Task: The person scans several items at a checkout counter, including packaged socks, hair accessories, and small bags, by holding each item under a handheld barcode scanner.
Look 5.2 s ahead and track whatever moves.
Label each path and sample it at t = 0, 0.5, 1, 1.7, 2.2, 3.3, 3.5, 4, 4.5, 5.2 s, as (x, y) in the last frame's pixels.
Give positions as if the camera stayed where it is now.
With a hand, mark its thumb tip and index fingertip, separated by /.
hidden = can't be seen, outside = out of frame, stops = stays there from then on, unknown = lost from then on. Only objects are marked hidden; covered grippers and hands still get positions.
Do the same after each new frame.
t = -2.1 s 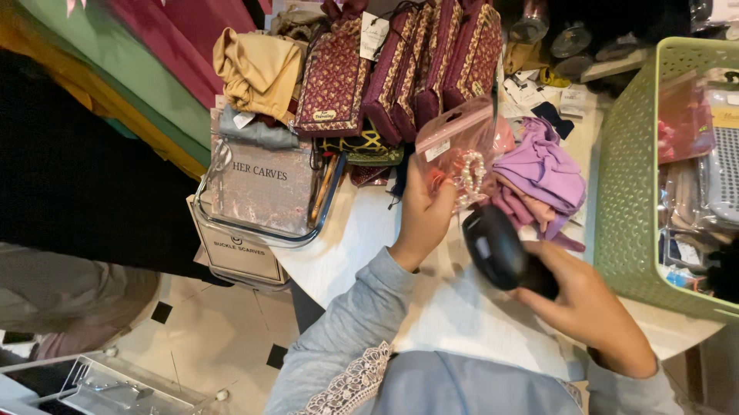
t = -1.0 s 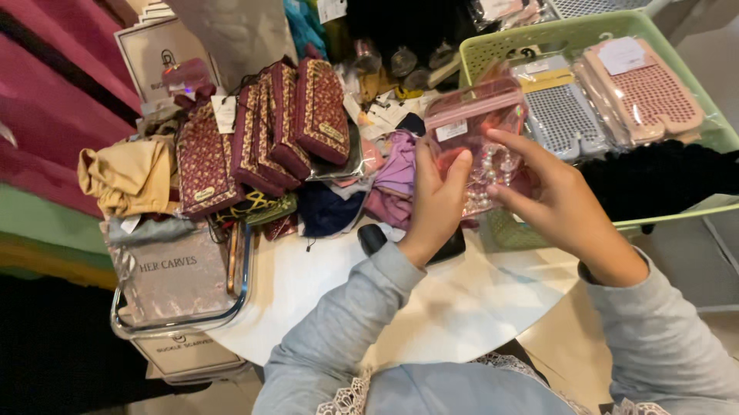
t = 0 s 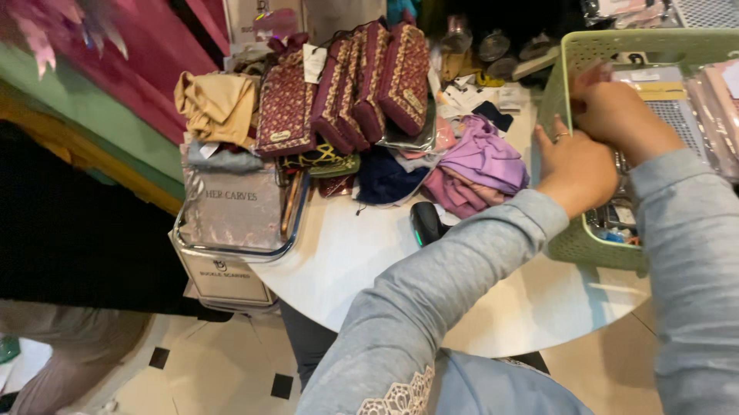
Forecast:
black handheld barcode scanner: (427, 225) (427, 225) (427, 225) (427, 225) (427, 225) (427, 225) (427, 225) (427, 225) (418, 234) (486, 205)
pink zip bag with pearl accessory: (590, 88) (602, 103) stops
bunch of maroon floral pouches: (385, 81) (385, 81) (385, 81) (407, 87) (431, 75) (520, 121) (513, 128) (516, 139) stops
packaged mint green socks: hidden hidden hidden hidden hidden (415, 118) (415, 118) (456, 91) (376, 134) (386, 134)
left hand: (605, 165)/(600, 143) (512, 213)/(510, 208) (410, 136)/(409, 116) (429, 117)/(367, 61) (441, 130)/(411, 67) (510, 166)/(509, 145) (420, 144)/(419, 144) (386, 144)/(392, 156) (388, 148)/(381, 126) (393, 162)/(374, 125)
right hand: (567, 116)/(571, 110) (502, 155)/(499, 143) (437, 133)/(446, 136) (443, 137)/(452, 117) (440, 148)/(432, 136) (500, 187)/(514, 137) (468, 176)/(498, 129) (488, 124)/(491, 104) (442, 246)/(433, 212) (484, 234)/(481, 234)

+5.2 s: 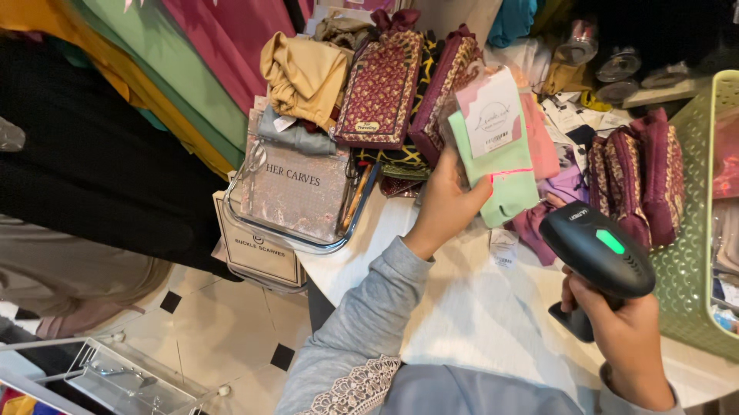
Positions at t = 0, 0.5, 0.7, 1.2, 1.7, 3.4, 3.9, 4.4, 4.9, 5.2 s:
black handheld barcode scanner: (595, 254) (603, 248) (604, 252) (542, 264) (493, 260) (482, 255) stops
small dark red sparkly packet: hidden hidden hidden hidden hidden hidden hidden hidden (420, 208) (402, 216)
small bright pink sparkly packet: hidden hidden hidden hidden hidden hidden hidden hidden (426, 203) (441, 258)
left hand: (488, 178)/(475, 133) (490, 182)/(482, 139) (489, 182)/(478, 133) (486, 181)/(474, 130) (490, 176)/(474, 134) (656, 275)/(675, 242) (402, 200)/(399, 184) (411, 184)/(418, 185) (402, 221)/(404, 197) (409, 227)/(404, 194)
right hand: (575, 281)/(568, 278) (574, 274)/(572, 273) (576, 275)/(575, 283) (543, 299)/(549, 252) (504, 290)/(504, 250) (692, 233)/(696, 200) (468, 251)/(466, 227) (478, 255)/(477, 222) (479, 267)/(479, 219) (490, 301)/(482, 220)

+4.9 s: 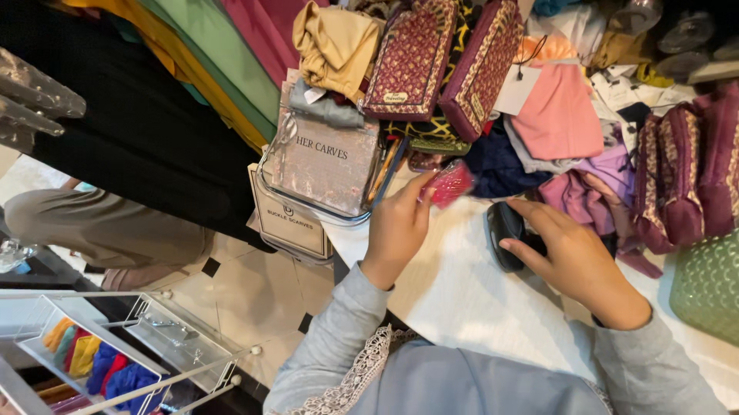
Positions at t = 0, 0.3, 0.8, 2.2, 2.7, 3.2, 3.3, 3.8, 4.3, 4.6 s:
black handheld barcode scanner: (512, 236) (512, 236) (515, 231) (567, 239) (567, 246) (528, 243) (512, 245) (520, 247) stops
small dark red sparkly packet: (448, 184) (428, 192) (460, 189) (475, 171) (478, 170) (480, 169) (482, 172) (530, 209) outside outside
small bright pink sparkly packet: (455, 181) (467, 237) stops
left hand: (428, 197)/(432, 173) (435, 203)/(432, 170) (468, 197)/(468, 190) (475, 196)/(458, 166) (475, 196)/(460, 164) (476, 194)/(460, 168) (474, 196)/(461, 172) (514, 230)/(506, 201) outside outside
right hand: (506, 247)/(509, 198) (515, 283)/(512, 199) (527, 268)/(526, 224) (542, 267)/(603, 190) (543, 280)/(551, 274) (534, 282)/(540, 239) (524, 283)/(523, 236) (584, 260)/(594, 229) outside outside

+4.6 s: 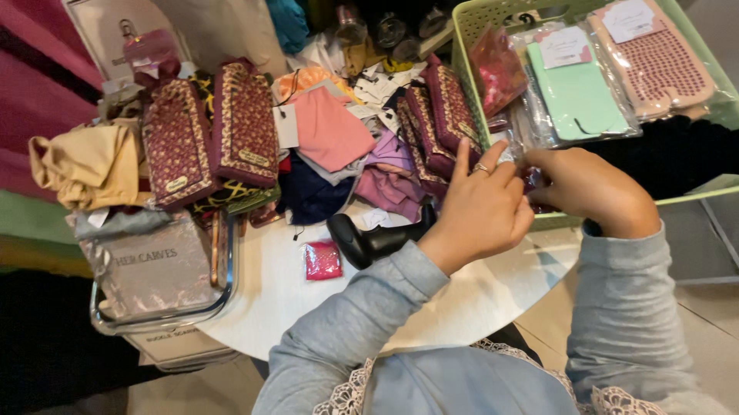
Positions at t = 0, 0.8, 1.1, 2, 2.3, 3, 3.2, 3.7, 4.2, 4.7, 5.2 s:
black handheld barcode scanner: (365, 241) (365, 241) (358, 243) (437, 171) (421, 197) (430, 186) (432, 184) (381, 227) (396, 229) (406, 225) (381, 230)
small dark red sparkly packet: (532, 179) hidden hidden (521, 192) stops
small bright pink sparkly packet: (322, 259) (322, 260) (322, 260) (373, 193) (359, 218) (365, 221) (359, 218) (301, 192) (296, 187) (294, 189) (302, 190)
left hand: (527, 201)/(516, 190) (327, 257)/(323, 258) (338, 271)/(303, 244) (329, 213)/(356, 212) (371, 224)/(355, 194) (370, 230)/(367, 208) (364, 224)/(359, 203) (314, 201)/(297, 184) (309, 200)/(290, 185) (306, 200)/(288, 184) (317, 201)/(293, 186)
right hand: (536, 197)/(523, 173) (490, 238)/(478, 221) (379, 268)/(360, 228) (397, 211)/(411, 175) (402, 231)/(415, 195) (399, 214)/(413, 181) (401, 211)/(412, 189) (356, 256)/(362, 181) (373, 260)/(379, 199) (378, 252)/(384, 257) (383, 268)/(377, 219)

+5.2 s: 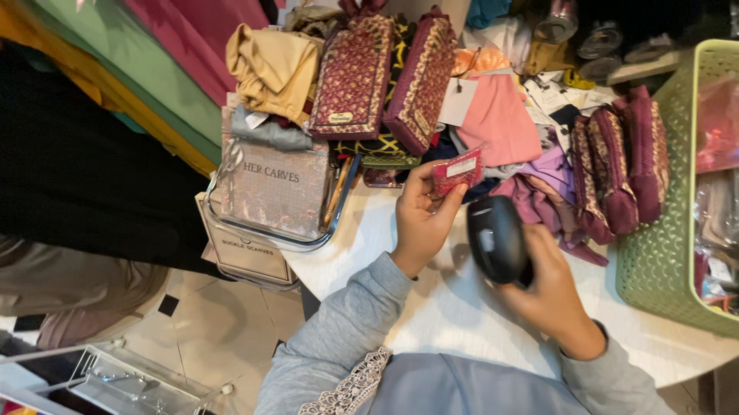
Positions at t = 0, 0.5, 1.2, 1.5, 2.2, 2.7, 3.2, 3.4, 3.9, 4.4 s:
black handheld barcode scanner: (500, 242) (482, 249) (479, 246) (479, 246) (479, 246) (479, 246) (477, 246) (477, 246) (482, 239) (563, 214)
small bright pink sparkly packet: (457, 172) (490, 182) outside (688, 276) hidden hidden hidden hidden hidden hidden
pink holographic zip bag with beads: (383, 179) (383, 179) (383, 179) (383, 179) (383, 179) (375, 179) (383, 199) (386, 206) (387, 246) (407, 146)
left hand: (462, 188)/(445, 163) (482, 201)/(462, 173) (721, 274)/outside (710, 291)/(717, 269) (417, 208)/(412, 203) (410, 221)/(388, 187) (392, 220)/(367, 190) (404, 235)/(375, 212) (381, 253)/(353, 192) (406, 174)/(400, 156)
right hand: (492, 280)/(510, 230) (504, 274)/(506, 235) outside (706, 280)/(697, 264) (525, 261)/(526, 249) (486, 251)/(490, 242) (485, 290)/(487, 236) (492, 283)/(489, 243) (504, 275)/(495, 236) (530, 243)/(539, 249)

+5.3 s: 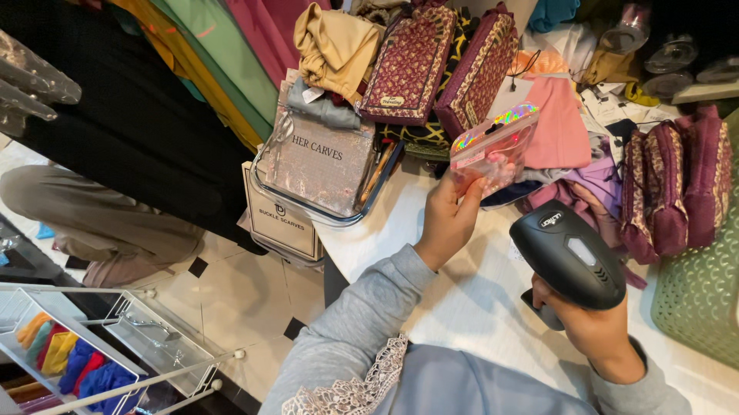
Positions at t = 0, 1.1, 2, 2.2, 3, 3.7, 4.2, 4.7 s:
black handheld barcode scanner: (567, 257) (580, 266) (579, 267) (545, 243) (585, 271) stops
pink holographic zip bag with beads: (493, 152) (452, 139) (484, 152) (486, 157) (516, 181) outside outside hidden
left hand: (481, 183)/(481, 176) (449, 171)/(447, 160) (472, 188)/(467, 176) (475, 189)/(471, 178) (515, 207)/(500, 175) outside outside (588, 233)/(581, 233)
right hand: (537, 281)/(596, 201) (550, 300)/(590, 234) (546, 299)/(559, 289) (542, 283)/(555, 241) (591, 249)/(618, 220) outside outside (725, 235)/(729, 204)

